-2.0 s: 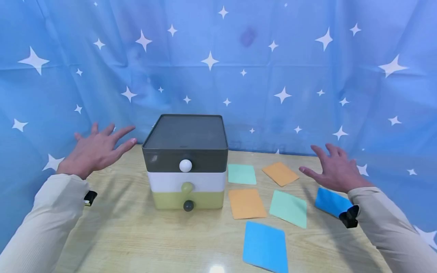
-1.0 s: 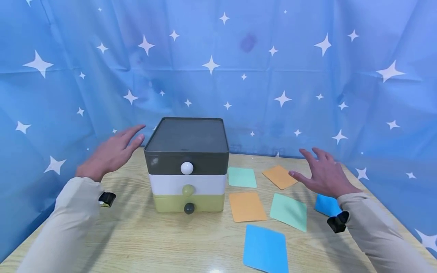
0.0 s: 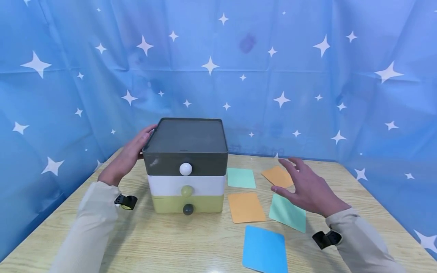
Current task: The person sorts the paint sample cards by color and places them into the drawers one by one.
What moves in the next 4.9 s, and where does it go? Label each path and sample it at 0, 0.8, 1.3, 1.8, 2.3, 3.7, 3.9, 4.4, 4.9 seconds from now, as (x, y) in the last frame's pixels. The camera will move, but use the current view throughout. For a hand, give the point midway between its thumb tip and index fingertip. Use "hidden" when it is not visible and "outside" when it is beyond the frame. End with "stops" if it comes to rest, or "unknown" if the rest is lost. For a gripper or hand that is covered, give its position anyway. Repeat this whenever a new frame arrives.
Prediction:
dark gray drawer with white knob: (186, 162) (186, 162) (186, 162) (186, 162) (185, 161) (182, 176) (183, 178) (181, 183) (180, 185)
right hand: (282, 174) (242, 197) (208, 213) (191, 184) (188, 173) (181, 194) (181, 198) (180, 204) (178, 207)

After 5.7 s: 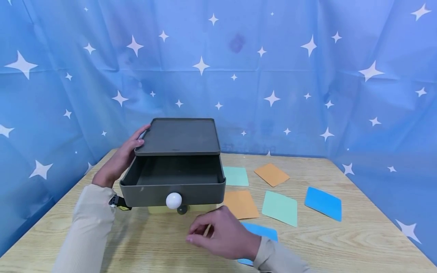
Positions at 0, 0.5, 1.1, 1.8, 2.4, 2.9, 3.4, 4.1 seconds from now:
orange paint sample card: (241, 204) (241, 204) (241, 204) (238, 206) (240, 203) (243, 200) (246, 192) (248, 183)
right hand: (192, 238) (233, 208) (238, 206) (240, 211) (242, 209) (245, 206) (248, 199) (252, 188)

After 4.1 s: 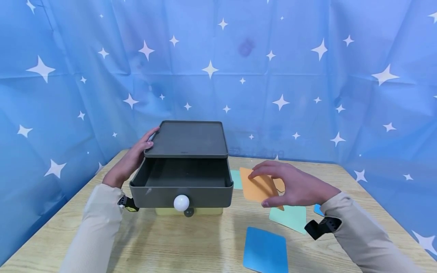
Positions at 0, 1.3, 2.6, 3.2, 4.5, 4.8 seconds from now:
orange paint sample card: (259, 187) (244, 175) (214, 175) (204, 176) stops
right hand: (260, 192) (244, 179) (217, 181) (204, 180) (205, 175) (208, 171)

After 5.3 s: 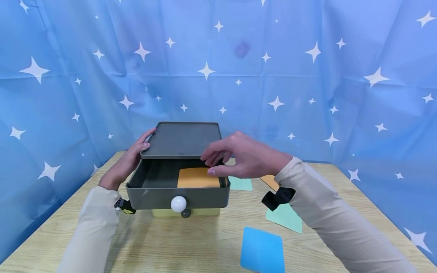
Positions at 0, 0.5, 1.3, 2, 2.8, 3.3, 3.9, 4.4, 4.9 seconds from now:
orange paint sample card: (270, 182) (270, 182) (270, 182) (270, 182) (272, 177) (272, 177) (269, 174) (265, 171) (260, 167)
right hand: (211, 169) (227, 158) (251, 160) (265, 176) (282, 182) (284, 187) (281, 185) (274, 183) (269, 180)

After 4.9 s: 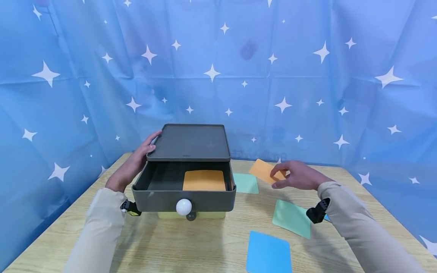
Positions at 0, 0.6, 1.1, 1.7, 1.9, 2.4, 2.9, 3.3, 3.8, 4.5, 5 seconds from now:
orange paint sample card: (266, 172) (260, 166) (258, 157) (241, 158) (233, 160) (214, 170) (203, 180) (201, 179) (203, 179) (196, 177) (196, 177)
right hand: (276, 183) (273, 177) (273, 170) (258, 173) (252, 174) (234, 183) (223, 191) (221, 188) (222, 184) (227, 178) (243, 171)

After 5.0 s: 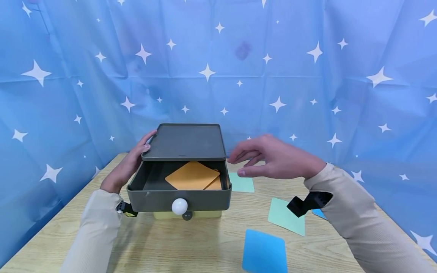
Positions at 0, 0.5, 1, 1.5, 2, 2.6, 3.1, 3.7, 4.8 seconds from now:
dark gray drawer with white knob: (180, 190) (180, 190) (180, 190) (180, 190) (180, 190) (180, 190) (180, 190) (181, 181) (184, 167)
right hand: (239, 169) (259, 173) (269, 183) (271, 195) (258, 208) (215, 241) (193, 223) (191, 205) (193, 185)

